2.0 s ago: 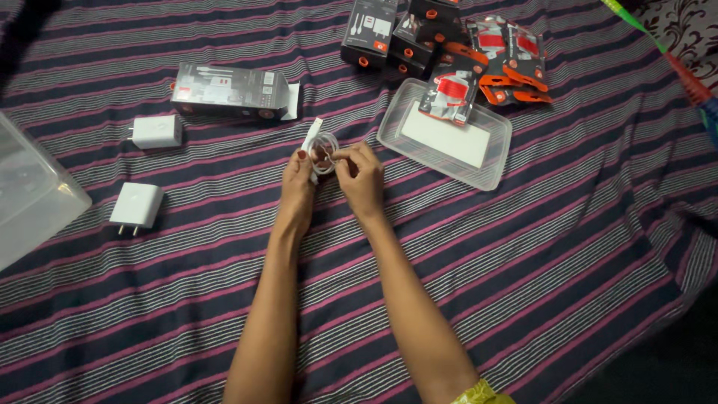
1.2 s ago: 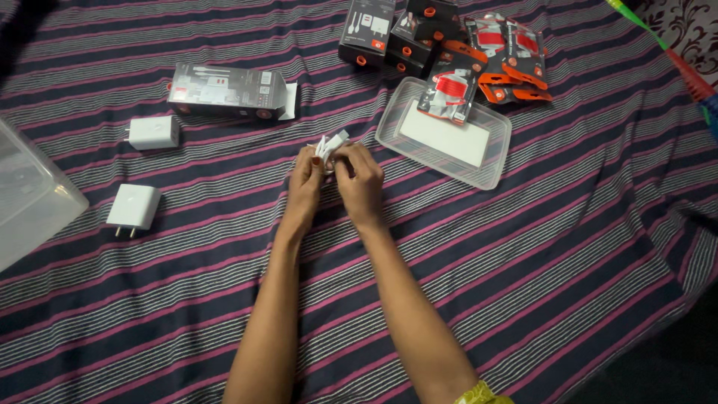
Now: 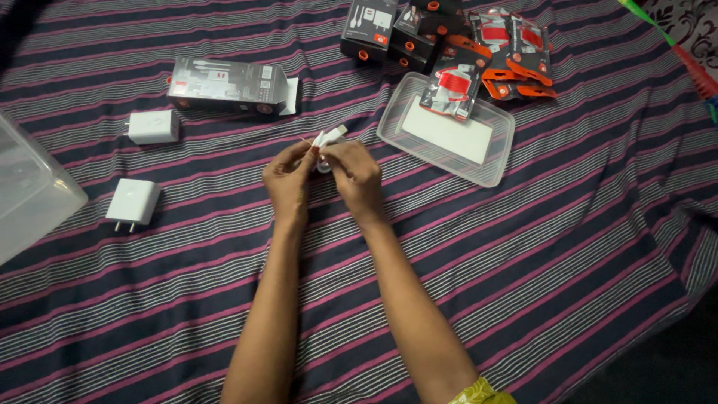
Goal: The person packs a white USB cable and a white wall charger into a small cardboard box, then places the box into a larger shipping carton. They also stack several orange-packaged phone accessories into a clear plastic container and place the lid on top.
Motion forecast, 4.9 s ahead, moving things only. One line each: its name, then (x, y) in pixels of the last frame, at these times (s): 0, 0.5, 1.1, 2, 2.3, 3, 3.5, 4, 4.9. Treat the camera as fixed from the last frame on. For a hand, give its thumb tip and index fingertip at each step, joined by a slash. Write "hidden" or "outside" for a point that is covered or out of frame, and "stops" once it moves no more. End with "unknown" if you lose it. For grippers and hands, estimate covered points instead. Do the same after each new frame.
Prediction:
white USB cable: (326, 149) (329, 173) (337, 181) (345, 180) (334, 170) (325, 166) (318, 149) (330, 149) (321, 145)
left hand: (314, 149)/(313, 142) (321, 161)/(324, 149) (322, 162)/(326, 159) (322, 174)/(326, 168) (317, 156)/(313, 148) (306, 153)/(309, 141) (286, 142)/(287, 142) (311, 156)/(312, 153) (294, 146)/(298, 143)
right hand: (325, 156)/(326, 148) (330, 159)/(329, 152) (331, 162)/(330, 151) (331, 174)/(329, 146) (323, 164)/(329, 146) (334, 147)/(310, 153) (332, 167)/(317, 160) (343, 148)/(327, 132) (322, 158)/(311, 133)

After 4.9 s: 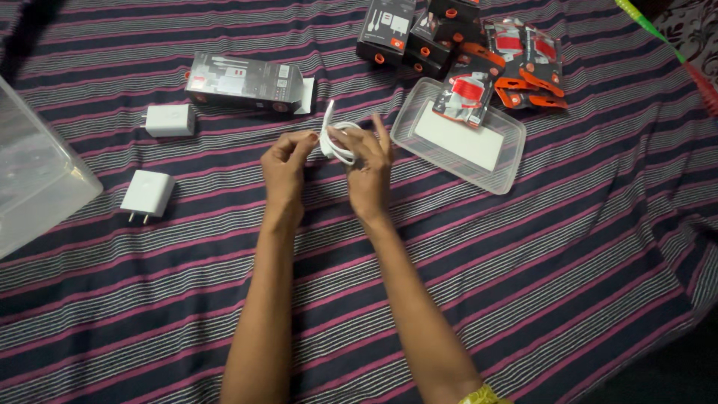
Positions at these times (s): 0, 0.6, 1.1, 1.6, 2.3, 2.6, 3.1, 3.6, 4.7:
white USB cable: (338, 140) (347, 142) (341, 146) (356, 155) (379, 142) (361, 141) (356, 157) stops
large white wall charger: (147, 194) (147, 194) (147, 194) (147, 194) (147, 194) (200, 160) (332, 150) (341, 139) (342, 105)
black cardboard charger box: (245, 83) (245, 83) (245, 83) (245, 83) (245, 83) (245, 83) (245, 83) (232, 68) (309, 134)
left hand: (312, 140)/(316, 137) (323, 141)/(329, 139) (319, 139)/(326, 136) (337, 140)/(335, 141) (215, 156)/(147, 139) (223, 155)/(185, 141) (287, 111)/(300, 82) (277, 107)/(291, 88) (291, 149)/(303, 129)
right hand: (339, 154)/(330, 128) (361, 145)/(371, 124) (378, 176)/(361, 168) (361, 143)/(355, 135) (384, 133)/(398, 119) (345, 137)/(367, 109) (329, 145)/(338, 122) (337, 139)/(339, 130) (342, 120)/(363, 94)

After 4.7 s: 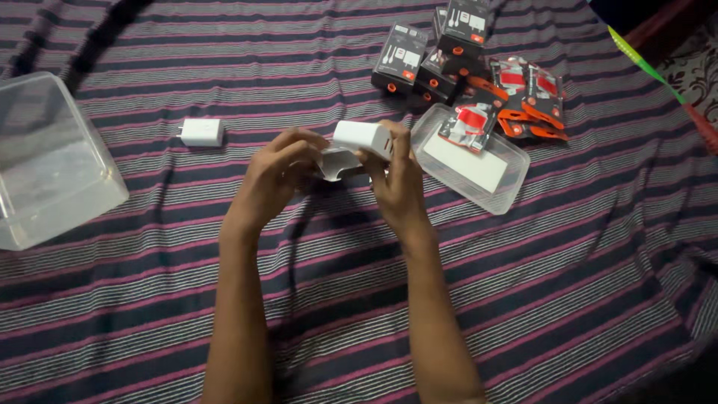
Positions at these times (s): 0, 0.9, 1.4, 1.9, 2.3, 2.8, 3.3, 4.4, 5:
large white wall charger: (362, 139) (338, 159) hidden hidden hidden hidden hidden hidden hidden
small white wall charger: (202, 132) (202, 132) (202, 132) (203, 130) (293, 102) (341, 150) (345, 163) (353, 150) hidden
black cardboard charger box: (333, 164) (323, 168) (325, 170) (313, 161) (320, 158) (361, 156) (364, 161) (362, 151) (363, 148)
left hand: (311, 173)/(323, 156) (308, 166)/(313, 166) (299, 175)/(309, 163) (226, 137)/(200, 118) (298, 108)/(293, 83) (358, 168)/(325, 97) (343, 167)/(357, 139) (341, 170)/(347, 155) (349, 152)/(349, 144)
right hand: (359, 149)/(378, 127) (355, 175)/(341, 129) (356, 185)/(350, 186) (353, 183)/(345, 176) (358, 176)/(353, 166) (372, 173)/(370, 163) (377, 173)/(367, 155) (385, 168)/(384, 163) (388, 163)/(385, 156)

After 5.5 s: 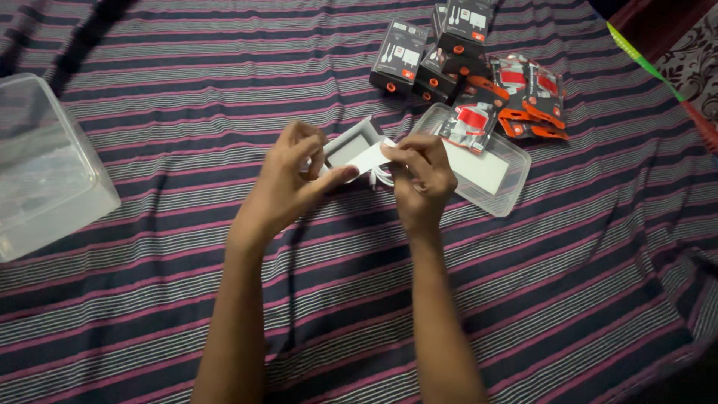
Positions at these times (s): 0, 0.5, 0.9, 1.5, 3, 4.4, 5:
white USB cable: (381, 175) (381, 175) (381, 171) (423, 117) (354, 157) (342, 152) (350, 154)
black cardboard charger box: (355, 151) (344, 144) (326, 139) (359, 165) (355, 164) (347, 162) (355, 167)
left hand: (357, 172)/(316, 167) (350, 168)/(333, 125) (321, 149)/(303, 120) (347, 184)/(356, 141) (342, 177)/(346, 137) (336, 173)/(341, 128) (337, 173)/(344, 126)
right hand: (390, 158)/(384, 146) (381, 156)/(371, 140) (375, 166)/(378, 154) (440, 139)/(458, 110) (397, 166)/(376, 126) (355, 154)/(359, 142) (375, 157)/(366, 141)

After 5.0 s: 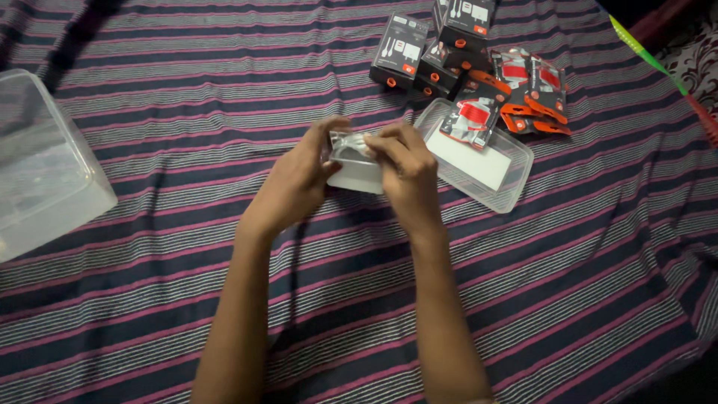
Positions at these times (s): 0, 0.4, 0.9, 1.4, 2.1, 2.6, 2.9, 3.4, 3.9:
white USB cable: (351, 145) (349, 131) (357, 125) hidden hidden hidden hidden hidden hidden
black cardboard charger box: (355, 160) (345, 151) (350, 144) (371, 141) (360, 151) (362, 154) (359, 158) (349, 150) (347, 157)
left hand: (336, 167)/(343, 119) (329, 148)/(346, 109) (321, 166)/(347, 113) (354, 152)/(350, 122) (347, 162)/(347, 120) (339, 165)/(348, 122) (335, 167)/(344, 129) (330, 133)/(326, 129) (328, 137)/(324, 127)
right hand: (374, 151)/(365, 134) (348, 157)/(355, 123) (358, 161)/(371, 112) (380, 146)/(389, 120) (382, 140)/(383, 131) (381, 141)/(383, 130) (379, 143)/(379, 138) (368, 135)/(370, 130) (369, 138)/(363, 142)

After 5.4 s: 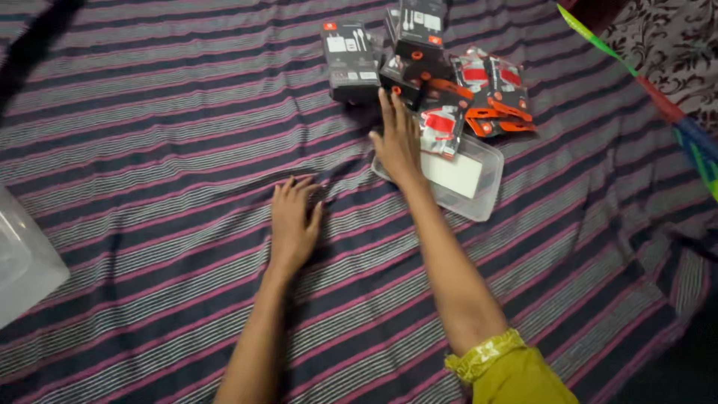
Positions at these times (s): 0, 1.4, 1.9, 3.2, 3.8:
orange and black accessory packet: (442, 120) (393, 175) (385, 171) (330, 150) (270, 126)
pile of orange accessory packets: (494, 92) (494, 92) (486, 94) (395, 173) (407, 167)
left hand: (321, 205)/(315, 187) (365, 183)/(364, 178) (358, 180)/(354, 175) (339, 171)/(311, 155) (268, 167)/(276, 144)
right hand: (371, 135)/(383, 94) (421, 129)/(420, 88) (447, 107)/(444, 85) (417, 146)/(443, 115) (301, 201)/(300, 146)

